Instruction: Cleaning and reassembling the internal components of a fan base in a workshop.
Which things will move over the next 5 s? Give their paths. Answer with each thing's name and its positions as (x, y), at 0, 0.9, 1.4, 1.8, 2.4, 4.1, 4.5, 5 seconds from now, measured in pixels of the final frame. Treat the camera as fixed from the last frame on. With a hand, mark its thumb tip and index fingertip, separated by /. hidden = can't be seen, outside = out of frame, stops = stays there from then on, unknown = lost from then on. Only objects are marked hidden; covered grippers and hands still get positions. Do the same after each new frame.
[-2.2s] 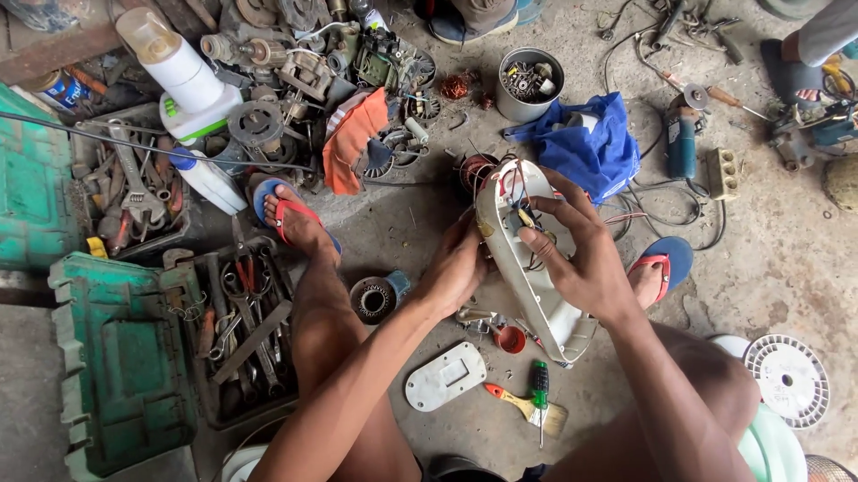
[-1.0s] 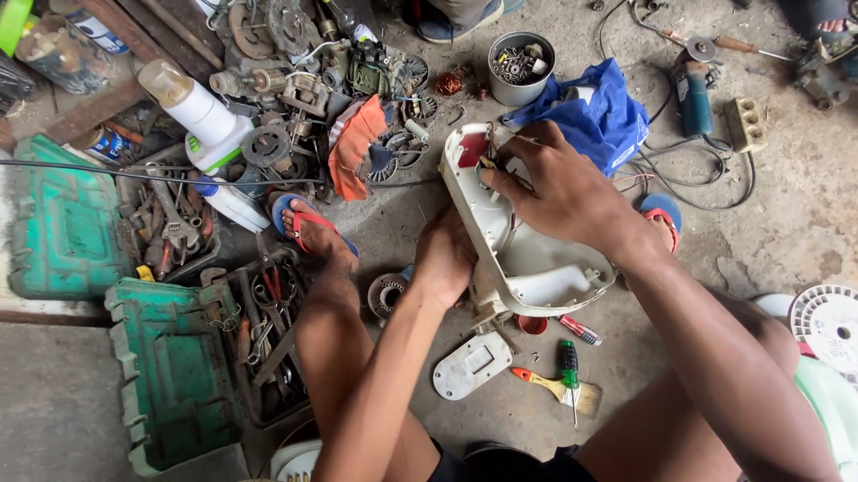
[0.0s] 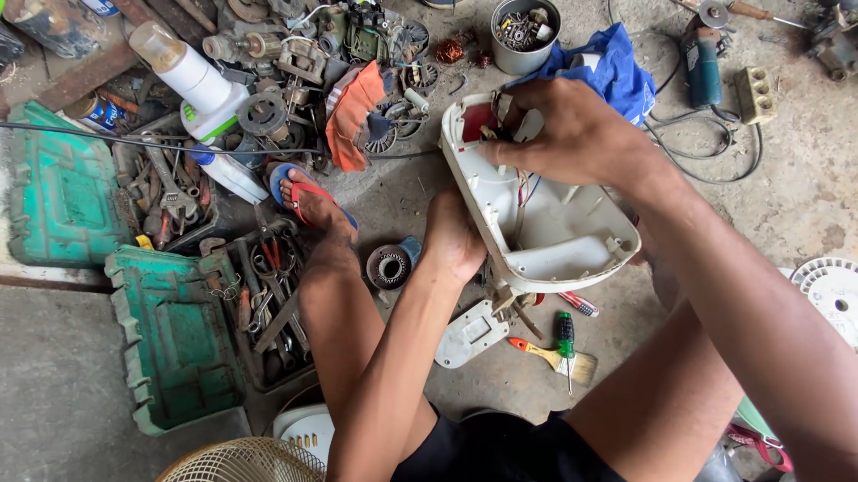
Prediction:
white plastic fan base housing: (534, 204) (530, 197) (524, 202) (543, 196) (577, 202) (559, 240) (540, 242) (497, 227)
gray rotary switch with wires: (496, 131) (494, 127) (493, 144) (524, 141) (557, 140) (553, 195) (535, 197) (510, 196)
small round cream knob: hidden hidden hidden (471, 180) (441, 223) (438, 287) stops
left hand: (472, 176)/(482, 166) (465, 173)/(477, 164) (466, 173)/(479, 164) (450, 181)/(467, 180) (436, 225)/(443, 220) unknown
right hand: (493, 154)/(507, 132) (493, 148)/(504, 121) (488, 167)/(503, 137) (518, 163)/(528, 129) (553, 163)/(564, 133) (549, 207)/(560, 181) (523, 216)/(533, 190) (504, 213)/(511, 183)

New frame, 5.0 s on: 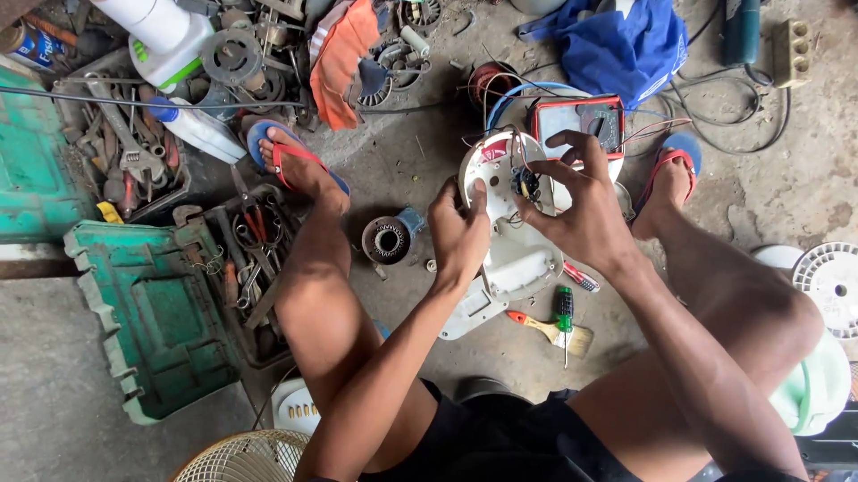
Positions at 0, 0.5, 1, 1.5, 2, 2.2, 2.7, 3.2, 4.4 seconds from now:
white plastic fan base housing: (509, 218) (490, 223) (458, 208) (435, 193) (423, 174) (417, 170) (403, 156) (404, 155) (402, 173)
gray rotary switch with wires: (528, 183) (521, 192) (512, 186) (501, 186) (502, 179) (497, 184) (503, 180) (509, 181) (507, 228)
left hand: (480, 185)/(479, 179) (472, 185)/(464, 180) (433, 175)/(422, 169) (409, 163)/(395, 160) (392, 156)/(377, 156) (386, 155)/(370, 155) (356, 145)/(346, 137) (339, 143)/(325, 145) (344, 146)/(344, 148)
right hand: (520, 203)/(531, 167) (517, 215)/(523, 175) (510, 205)/(532, 185) (516, 194)/(538, 182) (516, 192)/(537, 184) (514, 198)/(536, 191) (515, 192)/(531, 188) (520, 197)/(529, 189) (498, 260)/(504, 205)

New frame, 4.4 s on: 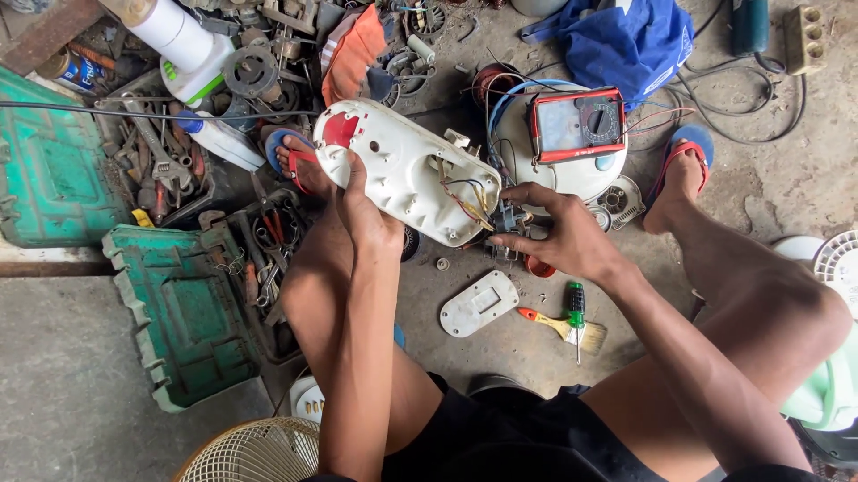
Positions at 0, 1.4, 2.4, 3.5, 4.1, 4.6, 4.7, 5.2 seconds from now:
white plastic fan base housing: (408, 171) (411, 168) (439, 184) (538, 256) (525, 266) (526, 268) (527, 268) (523, 262)
gray rotary switch with wires: (507, 218) (505, 216) (509, 229) (519, 244) (519, 238) (512, 241) (514, 242) (534, 251)
left hand: (353, 147)/(354, 150) (352, 149)/(348, 149) (385, 156)/(382, 154) (565, 278)/(525, 205) (539, 252)/(521, 214) (537, 256)/(515, 213) (540, 259)/(517, 214) (548, 273)/(516, 227)
right hand: (498, 249)/(503, 196) (504, 228)/(507, 197) (507, 236)/(512, 217) (526, 258)/(532, 234) (566, 250)/(547, 225) (559, 226)/(550, 213) (561, 230)/(554, 215) (560, 238)/(556, 220)

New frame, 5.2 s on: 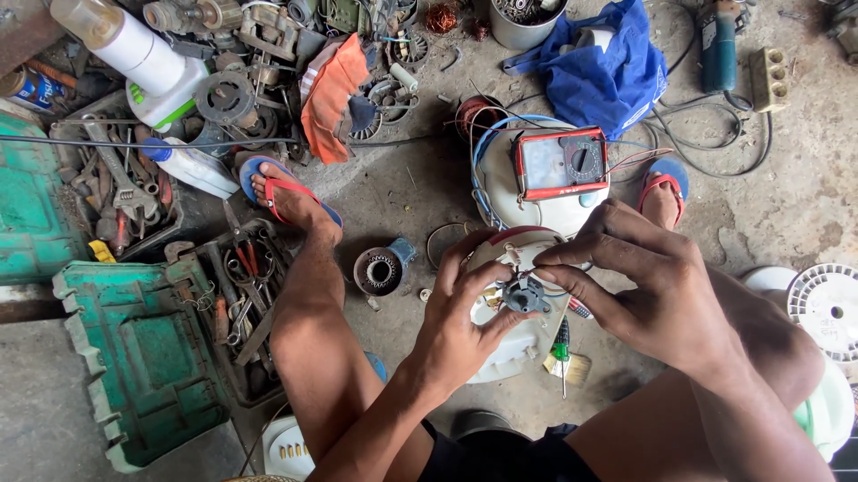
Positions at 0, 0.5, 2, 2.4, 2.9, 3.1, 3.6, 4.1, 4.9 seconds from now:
white plastic fan base housing: (512, 305) (507, 304) (511, 299) (509, 299) (506, 298) (506, 296) (498, 293) (506, 260) (513, 248)
gray rotary switch with wires: (524, 296) (506, 299) (510, 297) (508, 294) (503, 298) (502, 296) (504, 283) (519, 202) (531, 187)
left hand: (537, 316)/(506, 270) (506, 305)/(485, 277) (500, 305)/(490, 274) (503, 299)/(489, 269) (494, 301)/(481, 277) (492, 300)/(483, 276) (491, 290)/(483, 262) (538, 248)/(490, 190) (536, 220)/(517, 162)
right hand: (552, 286)/(547, 267) (546, 322)/(539, 285) (552, 313)/(547, 298) (547, 309)/(544, 288) (559, 307)/(537, 293) (558, 305)/(539, 291) (522, 309)/(518, 262) (537, 226)/(537, 201) (552, 172)/(555, 189)

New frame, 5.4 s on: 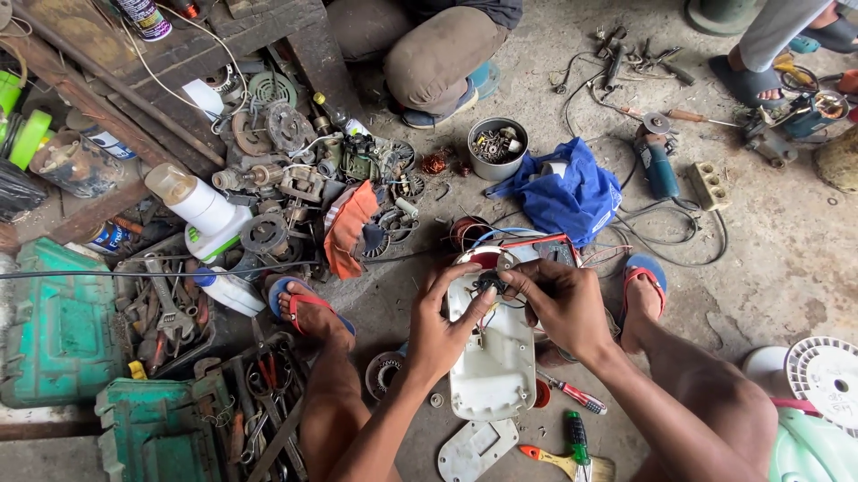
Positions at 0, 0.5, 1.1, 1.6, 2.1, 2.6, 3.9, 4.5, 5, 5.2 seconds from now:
gray rotary switch with wires: (491, 283) (484, 283) (486, 294) (489, 298) (497, 309) (500, 315) (495, 312) (490, 314) (491, 320) (492, 321)
left hand: (493, 296)/(480, 270) (485, 295)/(482, 279) (492, 306)/(487, 280) (502, 314)/(483, 278) (509, 326)/(488, 289) (509, 334)/(498, 291) (498, 323)/(487, 286) (496, 326)/(483, 291) (498, 329)/(488, 296) (498, 333)/(489, 297)
right hand: (506, 276)/(512, 289) (504, 298)/(503, 294) (508, 310)/(504, 304) (513, 301)/(506, 286) (516, 328)/(501, 297) (522, 333)/(509, 310) (531, 318)/(514, 310) (524, 335)/(511, 317) (525, 345)/(511, 321) (526, 350)/(513, 324)

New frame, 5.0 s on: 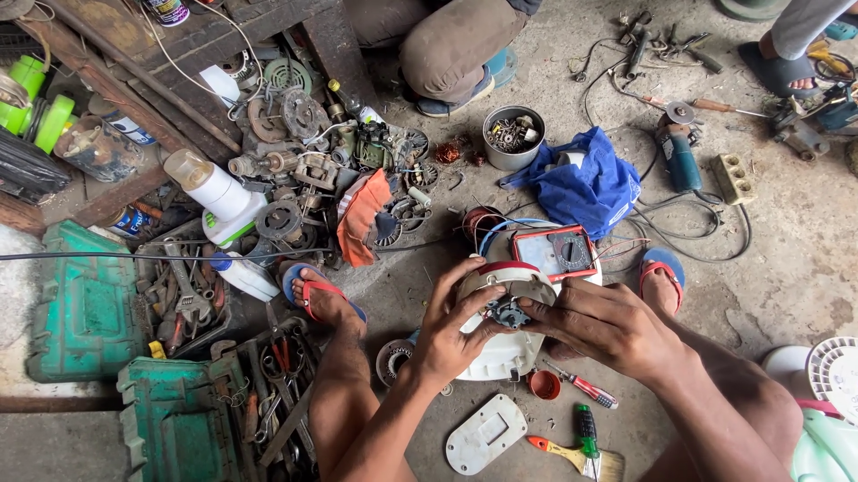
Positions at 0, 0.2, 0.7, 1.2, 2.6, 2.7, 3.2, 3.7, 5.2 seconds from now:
left hand: (514, 324)/(505, 289) (514, 327)/(505, 291) (513, 327)/(504, 291) (513, 327)/(503, 291) (511, 324)/(500, 289) (509, 323)/(500, 290) (506, 318)/(497, 286) (505, 314)/(493, 277) (500, 320)/(492, 288)
right hand: (541, 338)/(527, 314) (542, 343)/(529, 317) (542, 349)/(526, 318) (542, 350)/(524, 317) (538, 343)/(528, 318) (534, 333)/(522, 309) (529, 324)/(516, 305) (529, 315)/(519, 307) (552, 357)/(517, 313)

